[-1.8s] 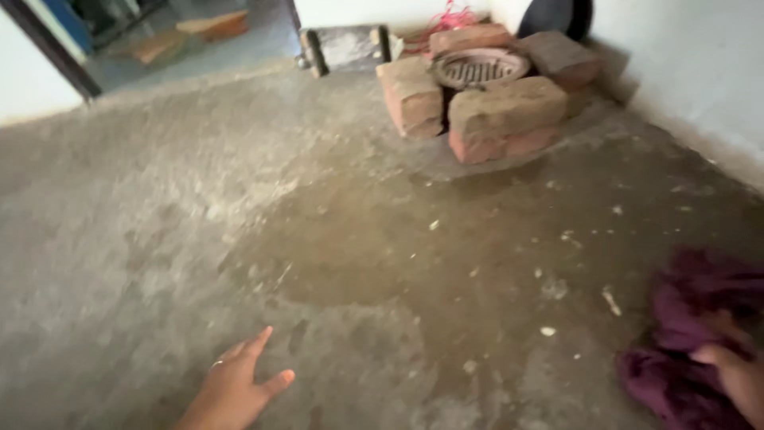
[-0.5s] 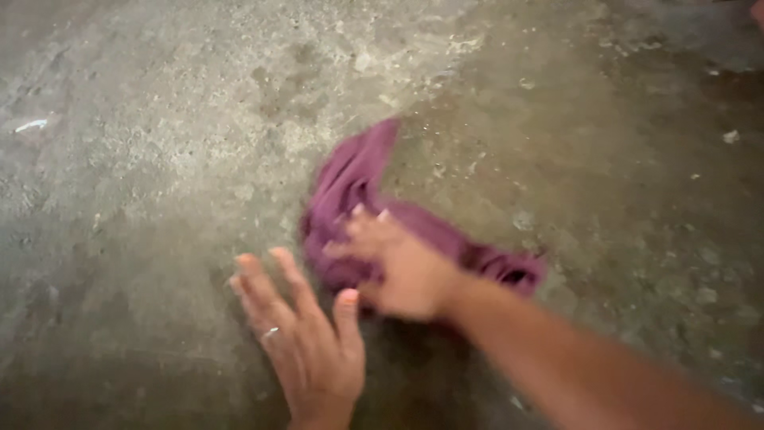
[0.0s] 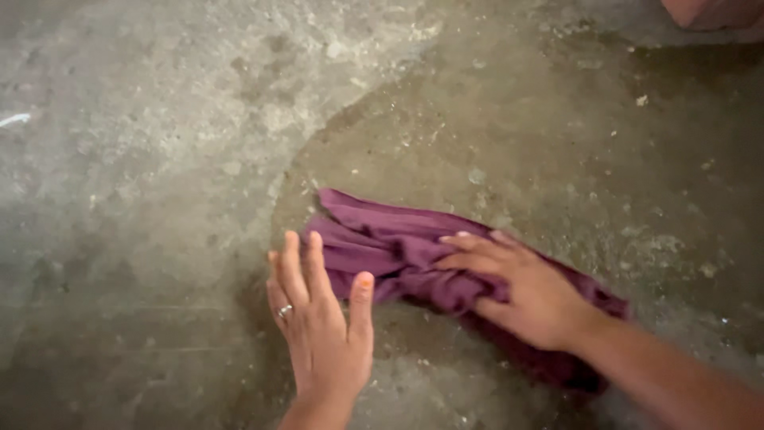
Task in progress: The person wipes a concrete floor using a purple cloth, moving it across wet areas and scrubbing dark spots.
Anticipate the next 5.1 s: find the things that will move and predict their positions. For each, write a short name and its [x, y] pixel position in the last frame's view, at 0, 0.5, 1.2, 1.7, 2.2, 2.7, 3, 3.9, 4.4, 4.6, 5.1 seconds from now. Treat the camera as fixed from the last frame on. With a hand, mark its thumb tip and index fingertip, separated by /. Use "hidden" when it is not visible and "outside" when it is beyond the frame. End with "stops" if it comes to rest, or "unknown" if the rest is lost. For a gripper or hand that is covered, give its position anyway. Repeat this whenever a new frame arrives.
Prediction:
purple cloth: [460, 275] [572, 257] [247, 396] [468, 288] [584, 296] [563, 259] [524, 232] [693, 142] outside outside [557, 301]
left hand: [365, 279]/[309, 239] [274, 376]/[223, 359] outside [407, 326]/[366, 292] [447, 303]/[409, 278] [476, 294]/[423, 260] [528, 275]/[479, 224] [675, 222]/[620, 175] [648, 244]/[619, 181] [628, 249]/[602, 192] [466, 389]/[399, 327]
right hand: [480, 312]/[443, 270] [598, 292]/[613, 254] outside/[212, 424] [537, 326]/[505, 283] [618, 348]/[607, 317] [550, 306]/[537, 261] [533, 277]/[516, 235] [699, 132]/[697, 111] outside outside [520, 376]/[461, 324]

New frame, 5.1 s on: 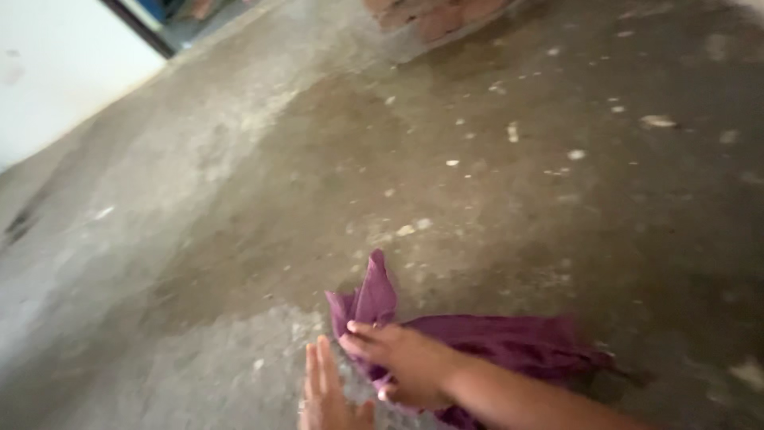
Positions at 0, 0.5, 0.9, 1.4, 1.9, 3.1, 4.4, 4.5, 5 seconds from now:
purple cloth: [448, 340] [444, 343] [373, 351] [241, 328] outside [285, 254] [157, 352] [193, 305] outside
left hand: [369, 400]/[317, 332] [279, 408]/[237, 378] outside outside outside outside outside outside outside
right hand: [385, 395]/[349, 339] [391, 400]/[378, 320] [357, 414]/[327, 324] [191, 385]/[174, 323] outside [288, 285]/[271, 244] [152, 369]/[137, 341] [195, 318]/[185, 283] outside

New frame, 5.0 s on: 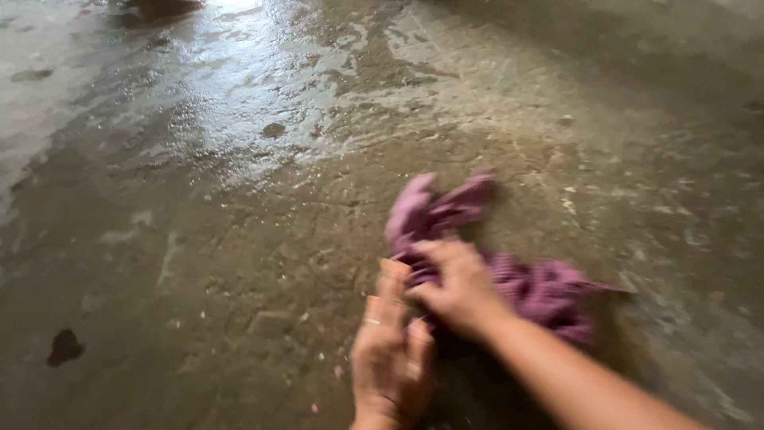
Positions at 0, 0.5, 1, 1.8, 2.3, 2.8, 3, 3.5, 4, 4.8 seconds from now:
purple cloth: [483, 265] [436, 305] [749, 354] outside outside outside outside outside outside outside
left hand: [419, 320]/[391, 269] [389, 353]/[351, 297] [408, 385]/[384, 320] [398, 389]/[394, 338] [406, 396]/[389, 339] [418, 401]/[396, 347] outside/[456, 364] outside outside outside
right hand: [414, 287]/[420, 246] [417, 332]/[416, 279] [718, 381]/outside outside/[454, 391] outside/[481, 382] outside/[452, 403] outside/[538, 385] outside outside outside

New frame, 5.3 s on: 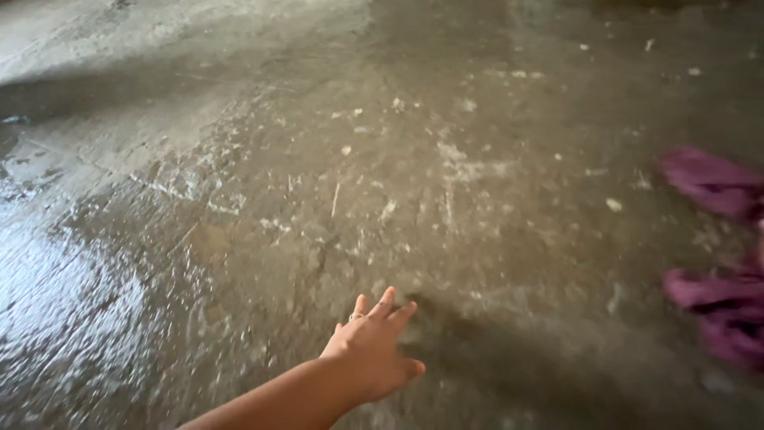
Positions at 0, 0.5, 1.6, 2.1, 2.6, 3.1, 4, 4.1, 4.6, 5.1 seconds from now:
purple cloth: [593, 308] [746, 287] [723, 232] [574, 353] [493, 411] [467, 370] outside outside outside outside
left hand: [421, 371]/[409, 301] [446, 327]/[411, 273] [525, 322]/[507, 259] [417, 415]/[401, 336] outside/[333, 412] outside outside outside outside outside

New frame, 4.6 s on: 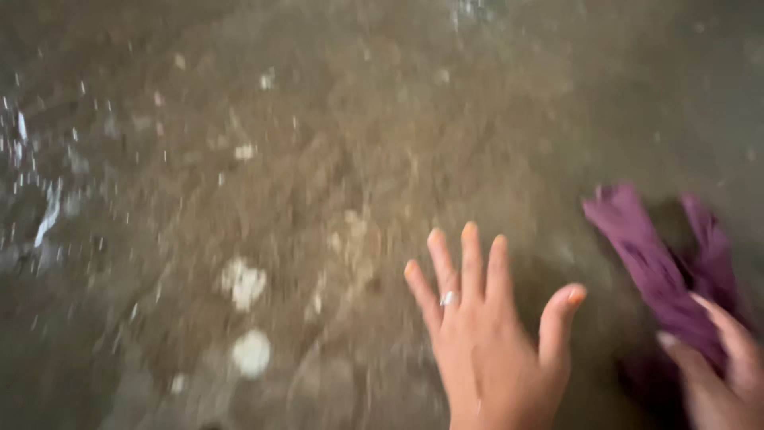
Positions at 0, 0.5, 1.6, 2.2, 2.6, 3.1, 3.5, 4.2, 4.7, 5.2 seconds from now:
purple cloth: [680, 293] [598, 298] outside outside outside outside outside outside outside outside
left hand: [575, 293]/[489, 242] [660, 293]/[602, 243] outside outside outside outside outside outside outside outside
right hand: [662, 337]/[684, 296] [597, 375]/[578, 338] outside outside outside outside outside outside outside outside

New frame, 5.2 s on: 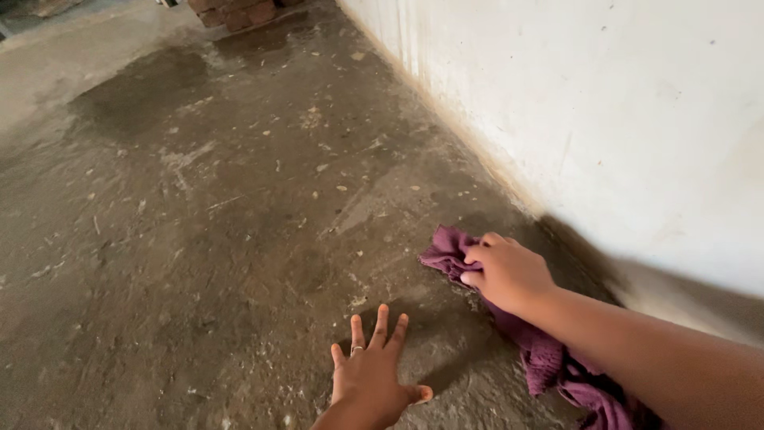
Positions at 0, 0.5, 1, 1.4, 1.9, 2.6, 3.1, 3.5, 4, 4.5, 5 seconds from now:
purple cloth: [525, 325] [522, 323] [445, 229] outside outside outside outside outside outside outside outside
left hand: [429, 400]/[401, 316] outside/[402, 314] outside/[348, 382] outside outside outside outside outside outside unknown
right hand: [466, 279]/[471, 264] [503, 326]/[491, 287] [415, 195]/[418, 184] outside outside outside outside outside outside outside outside

